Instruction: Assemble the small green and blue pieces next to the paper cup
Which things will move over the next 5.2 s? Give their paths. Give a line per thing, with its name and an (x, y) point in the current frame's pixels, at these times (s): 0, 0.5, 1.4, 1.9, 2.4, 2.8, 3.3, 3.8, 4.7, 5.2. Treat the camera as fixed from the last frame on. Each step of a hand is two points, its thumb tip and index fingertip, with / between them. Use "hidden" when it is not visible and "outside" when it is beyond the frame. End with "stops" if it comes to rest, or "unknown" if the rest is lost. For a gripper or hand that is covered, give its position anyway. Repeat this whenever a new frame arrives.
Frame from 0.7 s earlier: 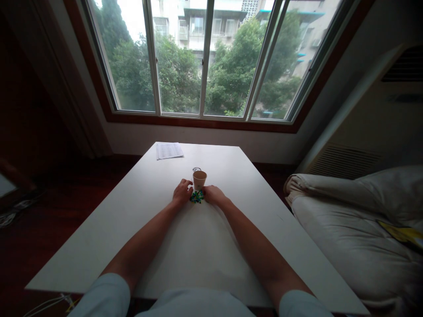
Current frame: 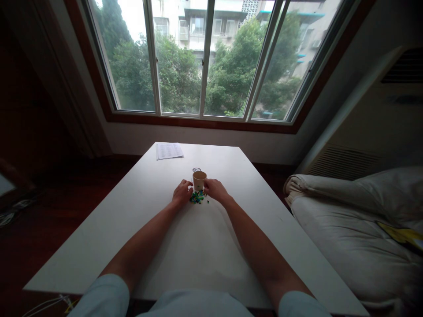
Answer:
left hand: (192, 189)/(193, 187) (192, 189)/(194, 187) (193, 191)/(196, 189) (199, 198)/(201, 194) (197, 197)/(200, 195) (197, 197)/(200, 195) (196, 192)/(198, 191) (196, 187)/(199, 189) (198, 189)/(200, 175) (197, 189)/(200, 175)
right hand: (206, 188)/(206, 188) (202, 178)/(200, 179) (203, 177)/(202, 177) (217, 179)/(215, 179) (215, 183)/(213, 184) (214, 183)/(212, 184) (213, 183)/(212, 184) stops

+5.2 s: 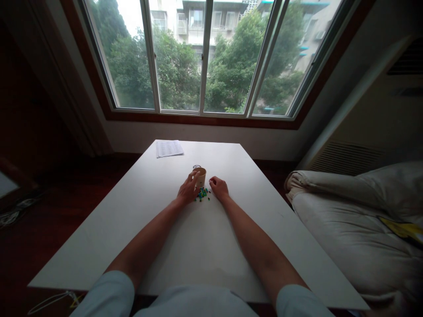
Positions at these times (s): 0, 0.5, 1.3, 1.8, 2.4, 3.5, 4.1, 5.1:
left hand: (198, 186)/(201, 173) (193, 182)/(198, 178) (194, 191)/(193, 191) (194, 201)/(196, 194) (192, 193)/(194, 192) stops
right hand: (211, 182)/(210, 183) (207, 187)/(204, 186) (202, 189)/(200, 188) (210, 185)/(208, 185) stops

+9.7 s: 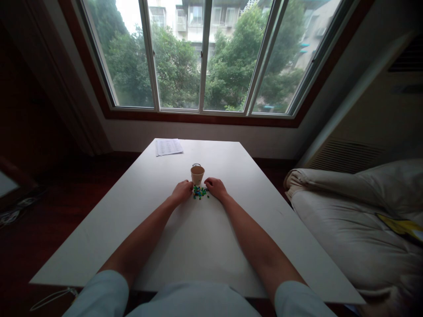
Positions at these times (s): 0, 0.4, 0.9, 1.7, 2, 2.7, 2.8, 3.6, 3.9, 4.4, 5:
left hand: (190, 190)/(192, 191) (191, 191)/(193, 191) (191, 191)/(193, 190) (195, 187)/(197, 187) (196, 180)/(198, 180) (201, 175)/(204, 177) (201, 175)/(203, 177) (197, 174)/(201, 174) (199, 175)/(201, 175) (199, 175)/(200, 177) (190, 173)/(193, 171)

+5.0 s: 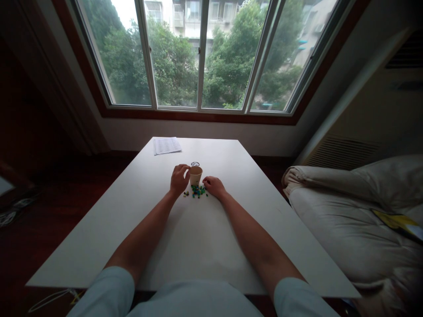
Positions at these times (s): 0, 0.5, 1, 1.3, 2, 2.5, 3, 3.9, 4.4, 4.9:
left hand: (189, 172)/(191, 170) (184, 182)/(184, 183) (185, 196)/(188, 191) (185, 195)/(189, 192) (184, 192)/(187, 191) (187, 185)/(190, 185) (189, 172)/(193, 170) (184, 174)/(187, 172) (183, 191)/(184, 190) (183, 196)/(185, 193)
right hand: (205, 183)/(204, 183) (208, 187)/(204, 187) (207, 191)/(204, 186) (206, 194)/(203, 188) (207, 189)/(204, 189) (207, 189)/(205, 189) (206, 189)/(204, 189) (207, 188)/(205, 187) (206, 187)/(205, 188) (207, 184)/(205, 185)

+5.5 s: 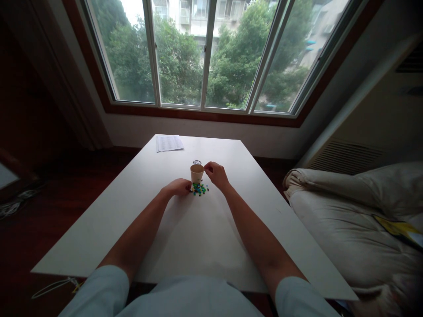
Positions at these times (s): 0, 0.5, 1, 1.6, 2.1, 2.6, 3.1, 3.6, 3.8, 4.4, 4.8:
left hand: (187, 192)/(188, 193) (188, 191)/(190, 192) (189, 184)/(189, 184) (196, 169)/(196, 168) (193, 168)/(194, 167) (180, 173)/(183, 172) (185, 177)/(187, 177) (186, 179)/(188, 179) stops
right hand: (208, 169)/(205, 169) (208, 165)/(204, 163) (213, 179)/(210, 178) (210, 182)/(207, 182) (208, 182)/(205, 180) (207, 183)/(201, 181) (208, 185)/(203, 184) (209, 187)/(206, 186) (209, 186)/(206, 186) (209, 185)/(204, 184) (206, 186)/(204, 186)

